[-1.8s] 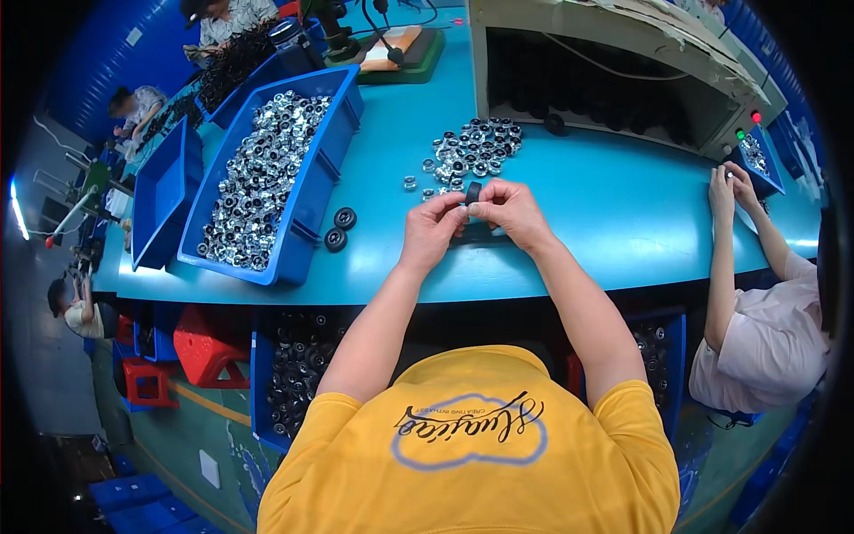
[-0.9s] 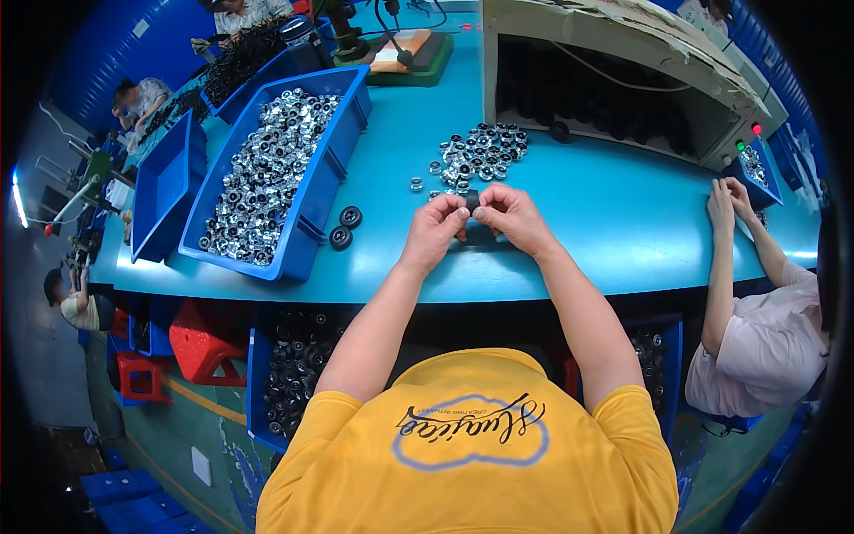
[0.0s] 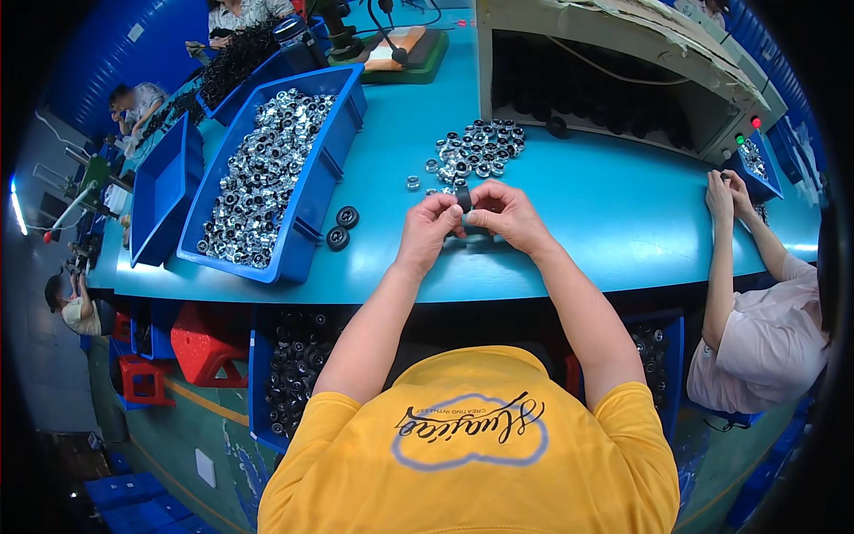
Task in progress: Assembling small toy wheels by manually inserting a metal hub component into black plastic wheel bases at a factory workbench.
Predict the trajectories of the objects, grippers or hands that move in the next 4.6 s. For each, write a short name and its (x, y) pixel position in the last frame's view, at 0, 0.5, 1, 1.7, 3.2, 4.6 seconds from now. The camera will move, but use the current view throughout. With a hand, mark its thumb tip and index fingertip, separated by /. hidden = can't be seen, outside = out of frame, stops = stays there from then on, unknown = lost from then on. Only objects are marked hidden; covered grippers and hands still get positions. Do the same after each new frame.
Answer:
black toy wheel tire: (464, 199) (470, 197) (448, 191) (457, 197) (462, 203) (466, 201)
chrome wheel hub: hidden hidden hidden (501, 165) (470, 205) (466, 205)
right hand: (465, 216)/(473, 210) (469, 210)/(479, 210) (473, 211)/(473, 192) (499, 177)/(502, 163) (472, 215)/(472, 195) (472, 209)/(468, 196)

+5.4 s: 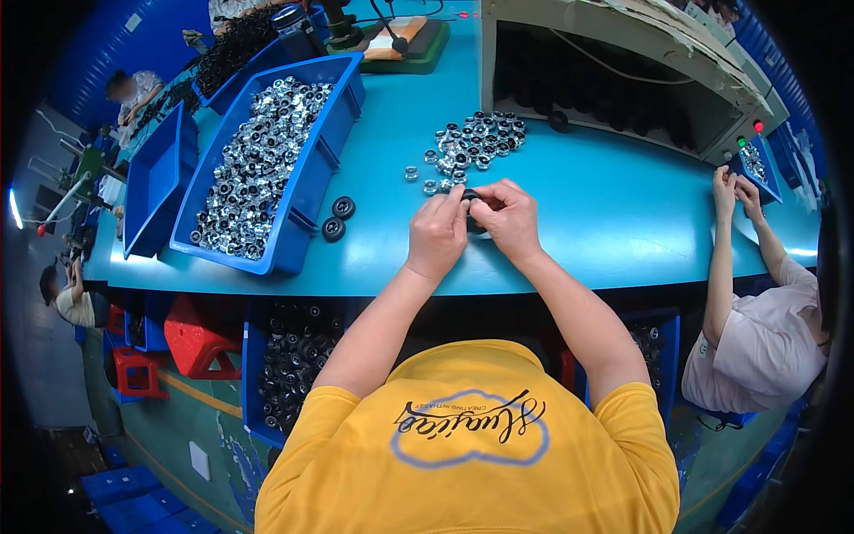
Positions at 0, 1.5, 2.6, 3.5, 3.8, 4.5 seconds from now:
black toy wheel tire: (471, 203) (468, 197) (467, 202) (464, 199) (457, 204) (447, 205)
chrome wheel hub: hidden (468, 198) (467, 202) (465, 199) (460, 201) (447, 205)
left hand: (465, 202)/(464, 188) (465, 201)/(469, 181) (467, 206)/(473, 185) (476, 216)/(463, 186) (475, 218)/(457, 189) (465, 213)/(445, 187)

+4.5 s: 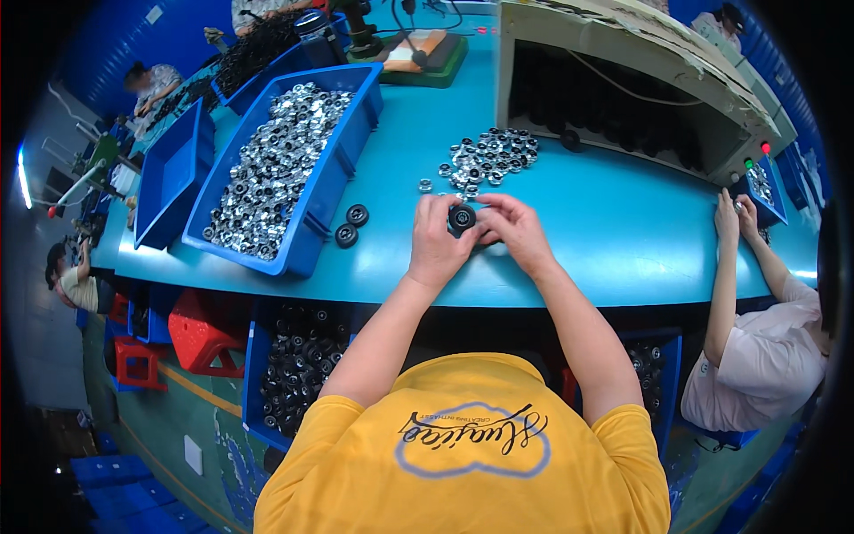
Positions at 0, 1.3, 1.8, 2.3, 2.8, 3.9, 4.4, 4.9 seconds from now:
black toy wheel tire: (462, 218) (371, 191) stops
black toy wheel tire: (570, 139) (569, 142) (464, 197) (470, 198) (467, 204) stops
chrome wheel hub: (462, 218) (371, 190) stops
chrome wheel hub: hidden hidden hidden hidden hidden hidden (496, 177) (487, 199)
left hand: (478, 227)/(460, 200) (449, 217)/(454, 207) (465, 210)/(463, 209) (469, 211)/(466, 211) (460, 206)/(462, 210) (466, 212)/(462, 210) (454, 201)/(460, 202) (446, 198)/(458, 199)
right hand: (482, 215)/(476, 204) (572, 141)/(576, 137) (477, 194)/(472, 195) (471, 206)/(474, 212) (462, 220)/(474, 217) (470, 209)/(475, 215) (496, 190)/(499, 176) (488, 198)/(485, 190)

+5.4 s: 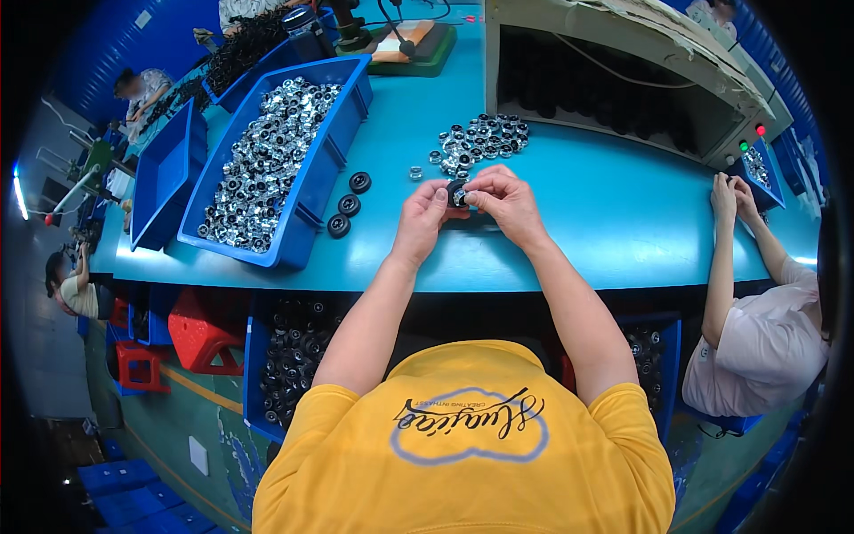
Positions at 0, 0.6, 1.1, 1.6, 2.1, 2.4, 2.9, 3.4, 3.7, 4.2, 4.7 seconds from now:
black toy wheel tire: (456, 192) (457, 196) (452, 189) (450, 188) (453, 189) (455, 192) (462, 193) (463, 193) (465, 195) (459, 192) (469, 204)
left hand: (443, 189)/(455, 188) (450, 192)/(456, 189) (452, 195)/(451, 189) (454, 196)/(452, 188) (455, 196)/(454, 186) (456, 196)/(458, 187) (458, 197)/(464, 184) (468, 206)/(464, 174) (471, 211)/(466, 177) (470, 208)/(461, 179) (471, 217)/(471, 187)

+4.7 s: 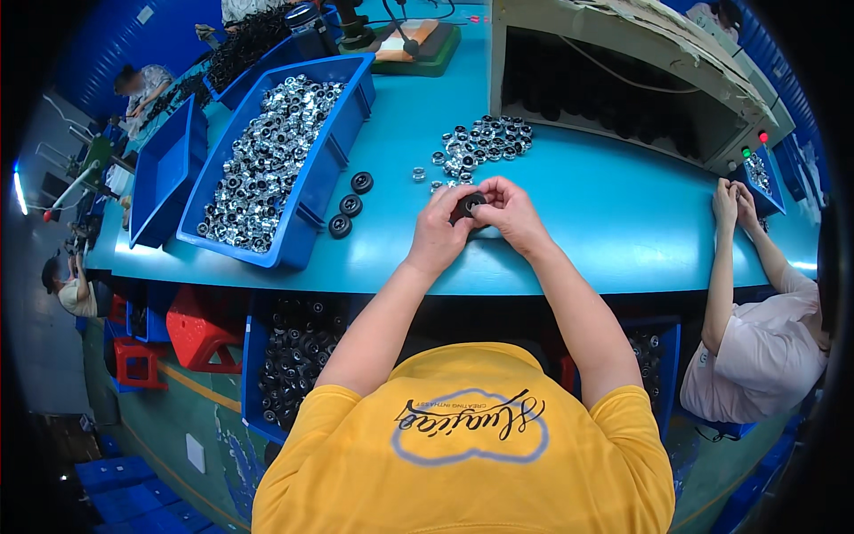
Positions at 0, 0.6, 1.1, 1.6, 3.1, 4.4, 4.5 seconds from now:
left hand: (474, 219)/(474, 189) (474, 218)/(471, 182) (470, 210)/(469, 180) (464, 205)/(468, 182) (469, 208)/(475, 189) (475, 215)/(470, 186) (476, 216)/(469, 186)
right hand: (475, 205)/(474, 192) (477, 198)/(481, 192) (478, 192)/(473, 187) (480, 189)/(475, 193) stops

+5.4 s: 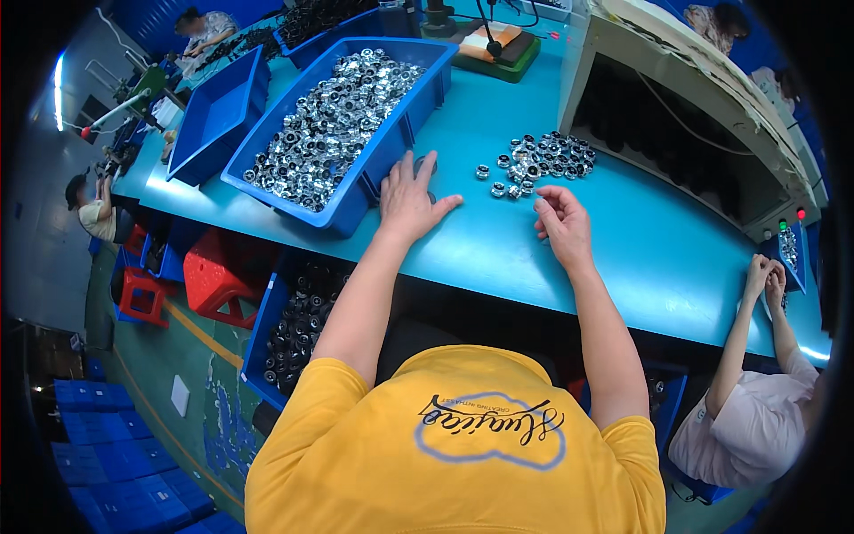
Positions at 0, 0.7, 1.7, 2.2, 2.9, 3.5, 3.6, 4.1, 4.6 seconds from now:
handful of chrome hubs: hidden hidden hidden (336, 140) (522, 191) (537, 173) (535, 171) (524, 172) (524, 172)
black toy wheel tire: hidden hidden hidden hidden hidden hidden (618, 156) (578, 161) (544, 197)
left hand: (451, 199)/(431, 159) (341, 294)/(339, 280) (359, 158)/(363, 139) (342, 142)/(334, 122) (514, 210)/(518, 184) (542, 207)/(550, 172) (542, 209)/(548, 173) (550, 203)/(552, 184) (543, 214)/(540, 208)
right hand: (537, 203)/(537, 195) (542, 205)/(541, 199) (541, 202)/(539, 197) (545, 200)/(545, 195) (554, 201)/(553, 197) (605, 168)/(608, 161) (611, 163)/(616, 152) (571, 172)/(578, 173) (548, 202)/(546, 208)

